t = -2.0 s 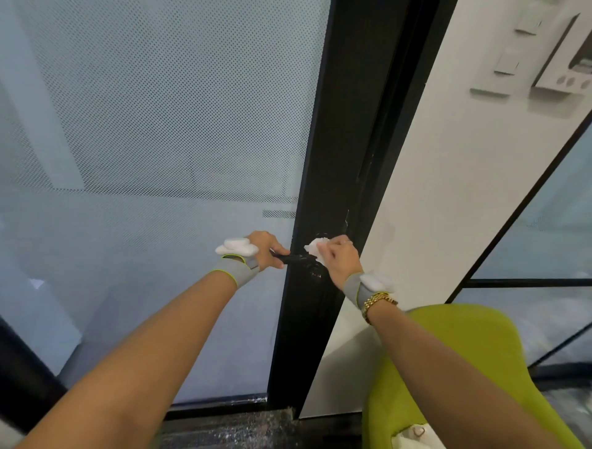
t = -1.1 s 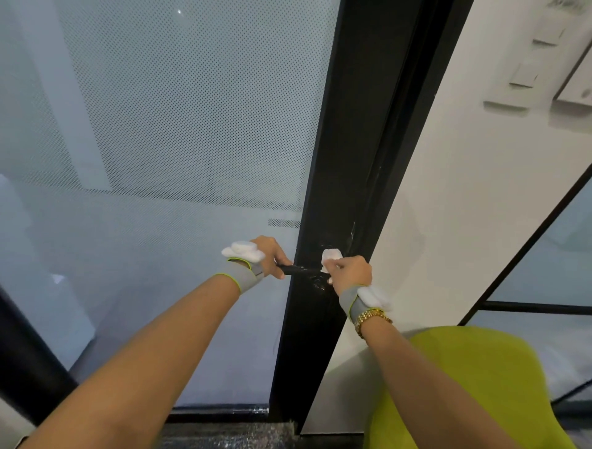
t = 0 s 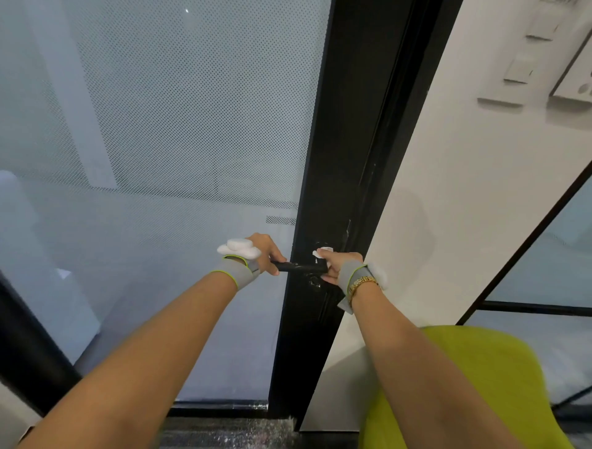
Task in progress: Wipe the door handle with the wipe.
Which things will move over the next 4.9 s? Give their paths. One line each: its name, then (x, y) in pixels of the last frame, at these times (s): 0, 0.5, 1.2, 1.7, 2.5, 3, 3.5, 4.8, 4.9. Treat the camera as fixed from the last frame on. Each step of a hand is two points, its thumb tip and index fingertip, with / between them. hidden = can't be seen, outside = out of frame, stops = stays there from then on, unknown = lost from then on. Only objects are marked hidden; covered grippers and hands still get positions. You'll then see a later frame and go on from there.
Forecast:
crumpled white wipe: (323, 253) (325, 256) (325, 269) (326, 269) (327, 267) (331, 275) (309, 272) (300, 268) (299, 268)
left hand: (277, 272)/(283, 261) (278, 272)/(283, 260) (277, 273)/(281, 259) (276, 273)/(280, 260) (271, 271)/(279, 259) (274, 272)/(280, 261) (273, 271)/(279, 260) (272, 273)/(284, 243) (266, 275)/(283, 242)
right hand: (313, 252)/(323, 262) (313, 256)/(324, 263) (318, 262)/(320, 267) (316, 264)/(323, 271) (354, 297)/(319, 284) (353, 289)/(336, 286) (304, 264)/(308, 274) unknown

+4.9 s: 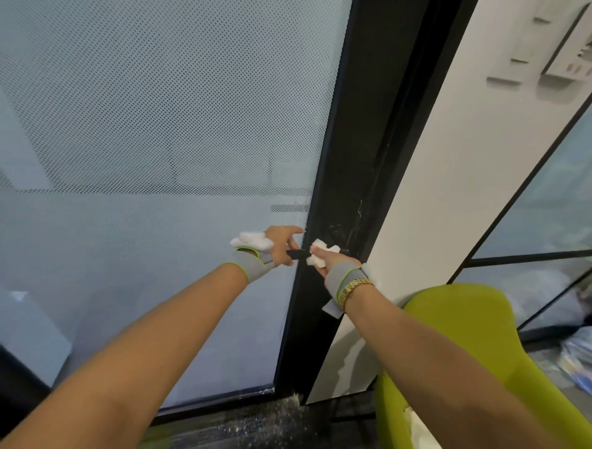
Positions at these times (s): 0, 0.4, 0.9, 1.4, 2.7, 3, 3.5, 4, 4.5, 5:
crumpled white wipe: (320, 252) (315, 254) (307, 256) (336, 252) (351, 258) (333, 269) (329, 269) (332, 283) (327, 269) (334, 263)
left hand: (292, 263)/(300, 229) (280, 265)/(294, 227) (258, 259)/(274, 244) (297, 254)/(299, 247) (313, 256)/(306, 249) (312, 256)/(307, 246) stops
right hand: (308, 248)/(322, 250) (306, 244)/(310, 251) (295, 243)/(302, 251) (327, 241)/(327, 248) (363, 262)/(355, 250) (348, 271)/(331, 268) (333, 266)/(329, 264) (331, 278)/(327, 276) (324, 270)/(328, 259) (337, 265)/(334, 258)

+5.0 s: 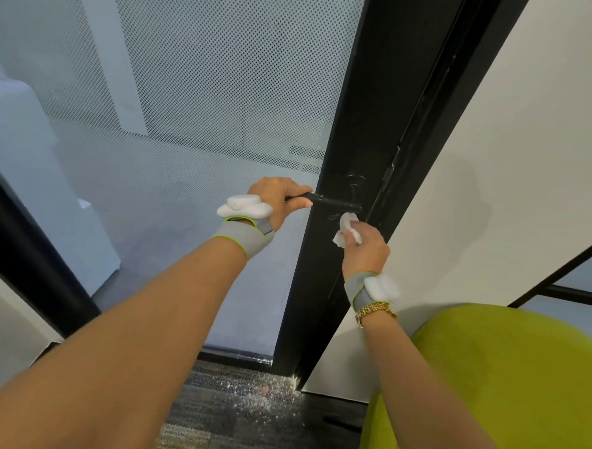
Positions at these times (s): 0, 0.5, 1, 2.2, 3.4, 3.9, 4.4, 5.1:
crumpled white wipe: (347, 229) (352, 222) (336, 214) (338, 218) (325, 227) (330, 229) (359, 229) (341, 219)
left hand: (309, 200)/(310, 188) (290, 216)/(288, 203) (310, 238)/(310, 229) (335, 216)/(328, 214) (331, 239)/(331, 240) (328, 242)/(327, 242) (356, 223)/(360, 222) (344, 230)/(332, 228)
right hand: (350, 231)/(350, 224) (354, 229)/(355, 220) (342, 224)/(339, 215) (379, 248)/(371, 238) (379, 223)/(402, 184) (376, 230)/(393, 194) (364, 232)/(359, 216) (350, 231)/(344, 221)

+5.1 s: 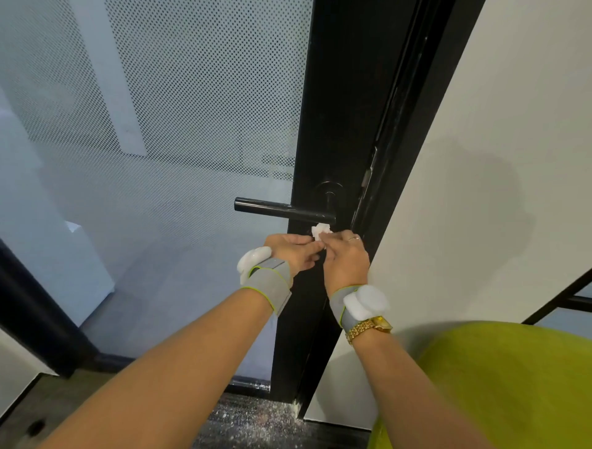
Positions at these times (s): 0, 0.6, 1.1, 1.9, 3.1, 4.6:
crumpled white wipe: (321, 231) (326, 239) (322, 232) (316, 231) (325, 238) (327, 248)
left hand: (324, 244)/(313, 242) (320, 243)/(313, 240) (319, 243)/(315, 241) (317, 246)/(317, 241) (299, 217)/(316, 244) (308, 223)/(317, 248)
right hand: (331, 245)/(324, 234) (335, 245)/(327, 238) (322, 231)/(320, 229) (310, 221)/(320, 228) (328, 227)/(329, 233) (326, 235)/(326, 241)

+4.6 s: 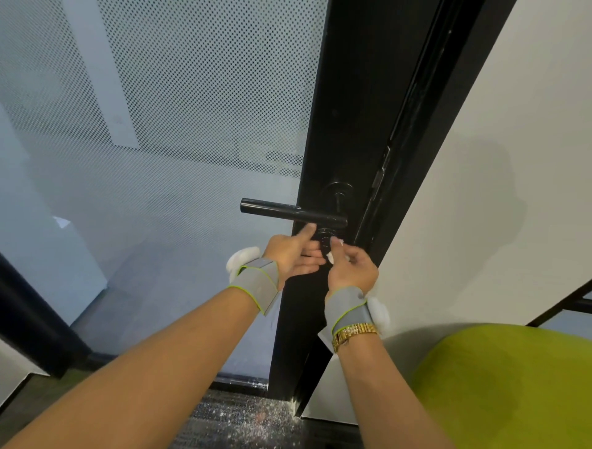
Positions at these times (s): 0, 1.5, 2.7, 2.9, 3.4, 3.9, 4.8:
crumpled white wipe: (334, 250) (332, 232) (306, 233) (328, 231) (322, 231) (332, 260) (328, 238)
left hand: (315, 225)/(323, 250) (335, 247)/(321, 244) (266, 262)/(270, 261) (258, 264)/(261, 265) (221, 176)/(257, 200) (267, 184)/(270, 198) (264, 185)/(269, 199)
right hand: (333, 237)/(333, 243) (343, 236)/(337, 230) (318, 233)/(309, 222) (341, 233)/(337, 225) (332, 231)/(328, 225) (341, 254)/(337, 249) (341, 246)/(331, 235)

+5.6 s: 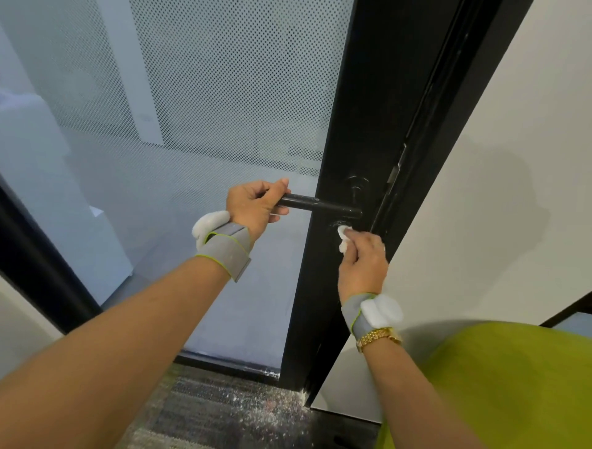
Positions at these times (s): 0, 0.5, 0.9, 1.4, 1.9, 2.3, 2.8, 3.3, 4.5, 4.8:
crumpled white wipe: (344, 237) (352, 248) (353, 186) (350, 187) (336, 194) (307, 194) (281, 186) (254, 194) (266, 190) (265, 194)
left hand: (285, 176)/(290, 189) (277, 178)/(279, 211) (278, 181)/(279, 210) (279, 181)/(281, 208) (280, 180)/(286, 203) (234, 179)/(246, 189) (220, 197)/(217, 202) (204, 235)/(201, 239) (265, 195)/(267, 195) (262, 200)/(270, 198)
right hand: (353, 245)/(348, 231) (359, 251)/(353, 241) (363, 183)/(354, 179) (365, 184)/(350, 180) (355, 192)/(339, 188) (321, 196)/(308, 192) (292, 184)/(282, 180) (259, 184)/(256, 192) (317, 200)/(315, 199) (318, 200)/(316, 196)

